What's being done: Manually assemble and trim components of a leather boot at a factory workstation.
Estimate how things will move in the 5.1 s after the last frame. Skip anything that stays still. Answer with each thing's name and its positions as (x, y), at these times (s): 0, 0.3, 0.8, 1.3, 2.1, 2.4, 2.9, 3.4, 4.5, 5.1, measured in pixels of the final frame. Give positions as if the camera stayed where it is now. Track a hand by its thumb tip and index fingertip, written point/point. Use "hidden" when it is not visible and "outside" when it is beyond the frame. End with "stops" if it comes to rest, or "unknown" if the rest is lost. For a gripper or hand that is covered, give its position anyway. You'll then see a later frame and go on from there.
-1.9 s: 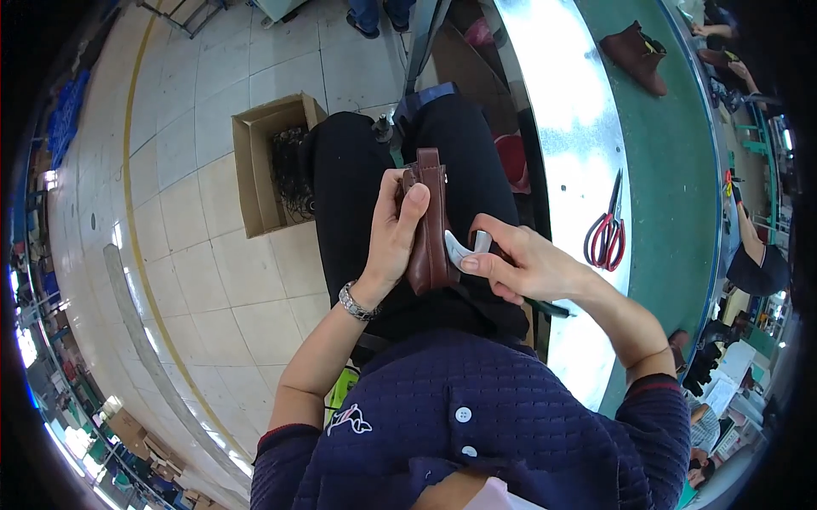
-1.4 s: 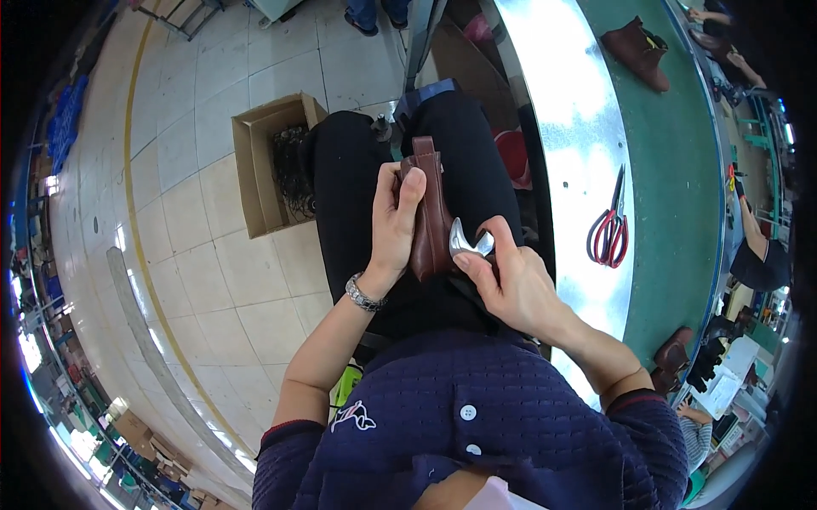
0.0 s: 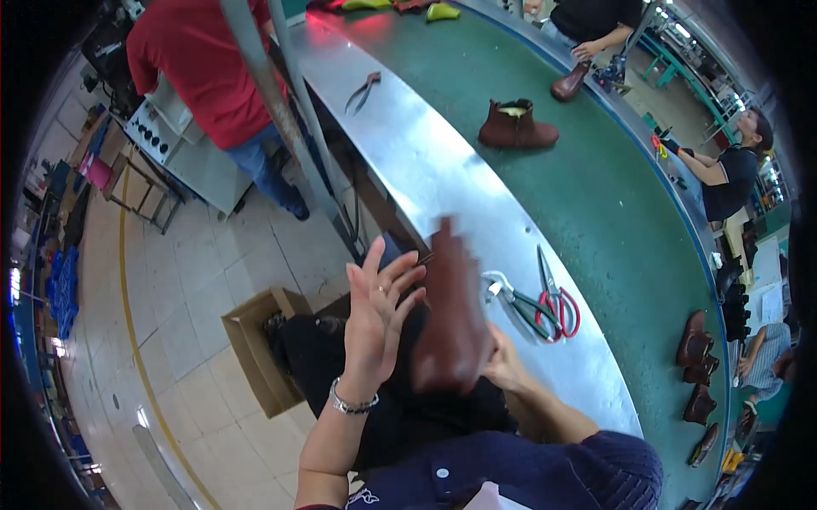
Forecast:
brown leather ankle boot: (451, 312) (593, 230) (620, 224) stops
brown leather ankle boot: (516, 127) (516, 127) (518, 132) (511, 159) (370, 368) (416, 355) (429, 357) (380, 359) (365, 372) (373, 374)
green-handled lasting pliers: (517, 303) (517, 303) (517, 303) (517, 303) (517, 303) (517, 303) (517, 303) (517, 303) (450, 360) (425, 387)
left hand: (343, 267)/(388, 243) (352, 284)/(384, 269) (352, 324)/(365, 310) (335, 350)/(340, 330) (408, 411)/(347, 352) (427, 399)/(364, 337) (436, 364)/(404, 331) (357, 364)/(368, 324) (351, 349)/(350, 337) (363, 351)/(360, 338)
right hand: (458, 367)/(463, 329) (588, 252)/(584, 251) (500, 120)/(516, 103) (537, 122)/(538, 132) (343, 340)/(346, 318) (442, 367)/(435, 352) (455, 365)/(451, 354) (401, 422)/(377, 359) (442, 352)/(443, 365) (400, 396)/(446, 393)

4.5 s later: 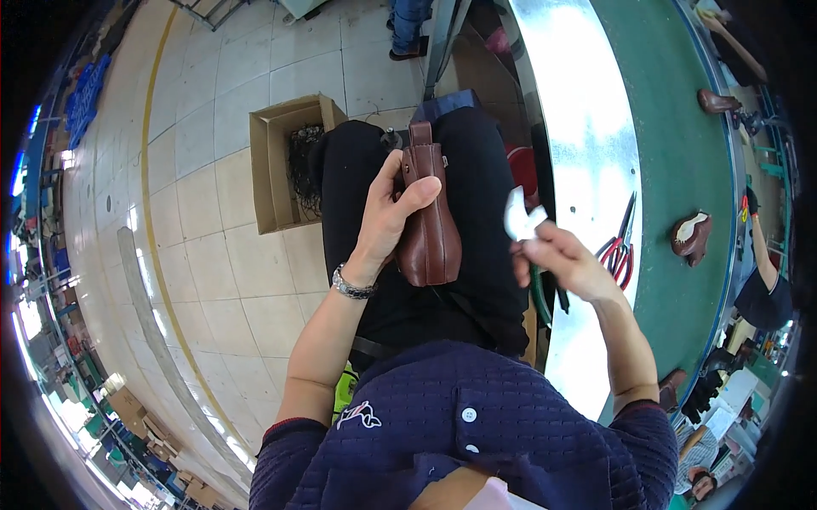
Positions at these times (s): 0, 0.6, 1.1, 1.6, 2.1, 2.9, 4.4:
brown leather ankle boot: (428, 217) (430, 224) (422, 209) (408, 167) (391, 200) (412, 196) (420, 197)
green-handled lasting pliers: (536, 252) (501, 269) (490, 269) (557, 243) (558, 219) (456, 140) (420, 106)
thin black band: hidden hidden hidden (425, 249) (393, 153) (412, 151) (414, 156)
left hand: (436, 181)/(430, 167) (444, 191)/(436, 175) (423, 184)/(414, 139) (406, 227)/(387, 159) (369, 131)/(394, 143) (378, 105)/(399, 93) (392, 111)/(403, 95)
right hand: (529, 238)/(515, 253) (466, 267)/(509, 286) (457, 250)/(490, 290) (529, 212)/(505, 223) (550, 235)/(551, 184) (434, 149)/(433, 112) (442, 132)/(409, 67)

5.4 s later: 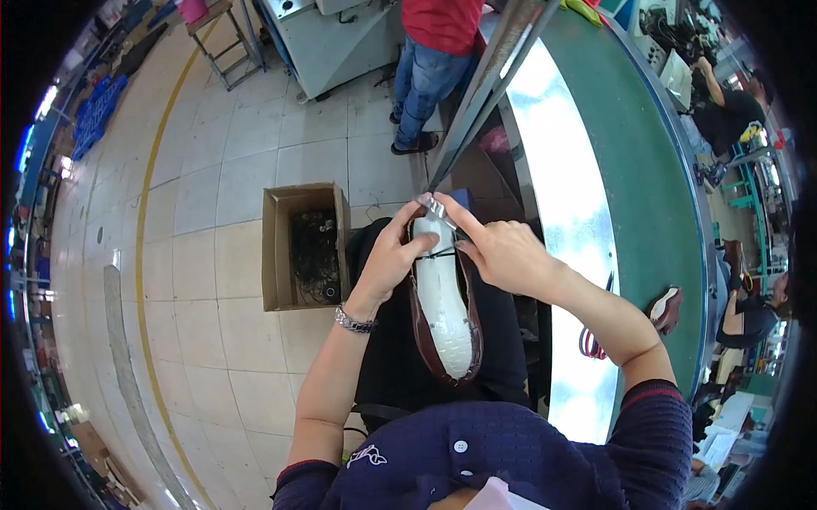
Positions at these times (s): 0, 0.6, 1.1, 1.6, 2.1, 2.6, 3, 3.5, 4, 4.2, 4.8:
brown leather ankle boot: (444, 296) (444, 298) (445, 298) (443, 298) (446, 296) (446, 296) (446, 296) (419, 297) (489, 256) (486, 245) (480, 229)
green-handled lasting pliers: (447, 221) (567, 271) (567, 271) (567, 271) (567, 271) (567, 271) (567, 271) (565, 268) (601, 256) (597, 254) (558, 234)
red-handled scissors: (595, 334) (595, 334) (597, 316) (491, 335) (582, 306) (604, 324) (607, 332) stops
left hand: (435, 239)/(429, 200) (419, 259)/(420, 224) (420, 257)/(413, 261) (422, 258)/(417, 264) (414, 234)/(412, 242) (366, 238)/(349, 240) (283, 239)/(244, 217) (390, 301)/(373, 327) (518, 268)/(510, 227) (517, 231)/(515, 208) (491, 266)/(489, 187)
right hand: (467, 246)/(450, 192) (573, 295)/(589, 278) (586, 340)/(581, 327) (500, 334)/(492, 378) (572, 323)/(578, 311) (569, 336)/(581, 317) (566, 287)/(574, 269) (558, 253)/(581, 240) (609, 237)/(594, 226) (596, 248)/(594, 219) (542, 241)/(522, 204)

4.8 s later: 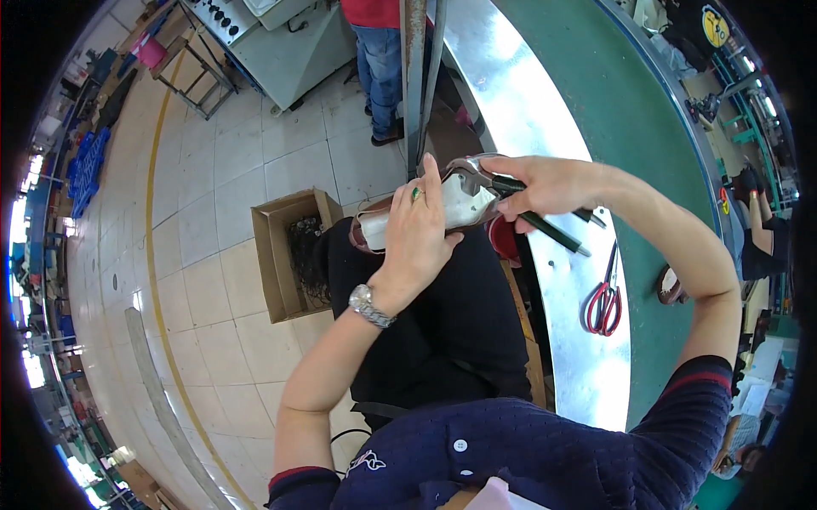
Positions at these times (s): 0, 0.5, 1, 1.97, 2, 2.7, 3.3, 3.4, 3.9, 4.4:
brown leather ankle boot: (434, 210) (441, 212) (435, 204) (432, 206) (433, 206) (434, 203) (429, 201) (434, 200) (430, 202) (423, 268)
green-handled lasting pliers: (521, 199) (499, 208) (501, 161) (477, 169) (478, 163) (461, 173) (430, 185) (425, 195) (403, 193) (472, 244)
left hand: (458, 246)/(432, 164) (456, 240)/(448, 188) (456, 226)/(447, 183) (457, 224)/(445, 185) (456, 224)/(444, 185) (433, 230)/(415, 183) (435, 234)/(416, 192) (432, 231)/(407, 183) (405, 244)/(388, 199) (413, 300)/(355, 237)
right hand: (501, 211)/(476, 174) (517, 230)/(502, 184) (501, 182)/(497, 134) (497, 197)/(483, 144) (496, 196)/(484, 139) (482, 203)/(464, 141) (454, 218)/(437, 157) (456, 214)/(442, 156) (431, 226)/(421, 165) (491, 256)/(483, 210)

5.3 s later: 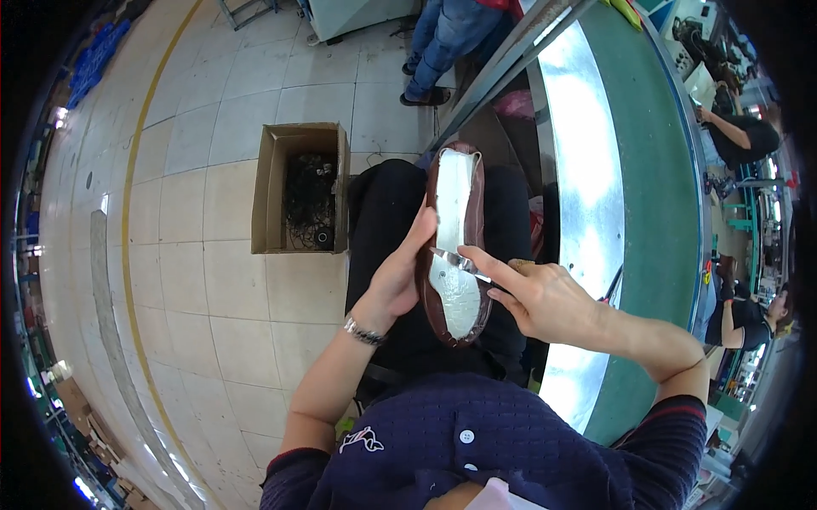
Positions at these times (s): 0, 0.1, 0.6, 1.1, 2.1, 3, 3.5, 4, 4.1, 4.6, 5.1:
brown leather ankle boot: (456, 245) (459, 243) (448, 242) (443, 244) (449, 240) (452, 240) (447, 236) (462, 247) (468, 226) (476, 269) (472, 272)
green-handled lasting pliers: (475, 269) (480, 265) (454, 168) (444, 207) (439, 247) (459, 298) (451, 285) (584, 251) (576, 280) (521, 326) (512, 314)
left hand: (428, 212)/(443, 195) (445, 208)/(450, 186) (444, 209)/(430, 178) (448, 230)/(432, 192) (445, 264)/(435, 233) (459, 307)/(431, 240) (456, 312)/(444, 252) (479, 260)/(453, 195) (474, 288)/(445, 188) (485, 277)/(478, 213) (480, 231)/(469, 238)
right hand: (500, 297)/(468, 245) (507, 289)/(478, 237) (485, 193)/(440, 145) (483, 225)/(439, 180) (485, 270)/(429, 224) (493, 312)/(428, 305) (487, 302)/(431, 269) (582, 244)/(566, 239) (564, 283)/(559, 253) (510, 311)/(498, 336) (495, 317)/(521, 334)

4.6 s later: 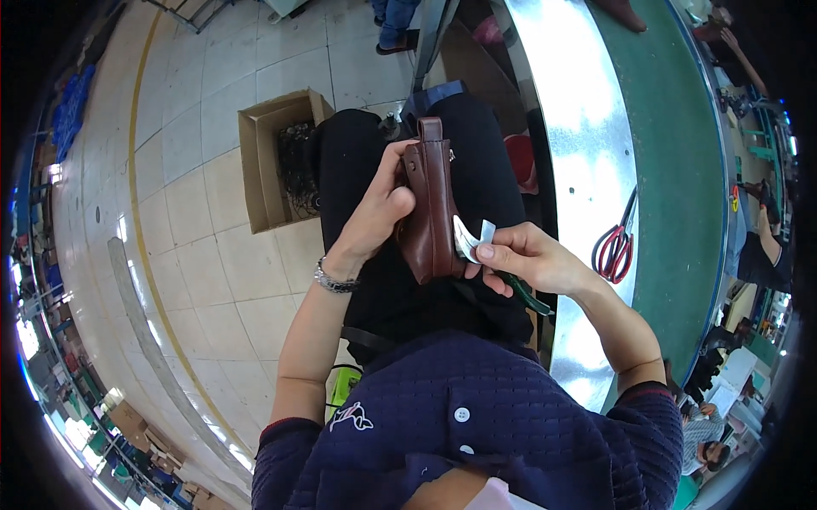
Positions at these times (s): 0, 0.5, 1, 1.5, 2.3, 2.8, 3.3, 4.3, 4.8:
brown leather ankle boot: (430, 204) (427, 208) (454, 198) (469, 174) (432, 208) (439, 209) (432, 188) (437, 217) (431, 202)
green-handled lasting pliers: (498, 265) (487, 252) (514, 231) (512, 217) (501, 256) (507, 256) (496, 248) (498, 253) (481, 245)
left hand: (433, 211)/(429, 141) (422, 159)/(420, 170) (450, 140)/(443, 148) (471, 147)/(454, 146) (412, 154)/(430, 169) (427, 153)/(439, 174) (415, 130)/(434, 148) (423, 163)/(434, 180) (417, 146)/(436, 162)
right hand: (476, 248)/(475, 280) (461, 258)/(506, 275) (496, 214)/(510, 253) (500, 217)/(537, 249) (475, 231)/(473, 241) (472, 240)/(485, 249) (472, 218)/(472, 232) (470, 257)/(485, 241) (461, 254)/(488, 231)

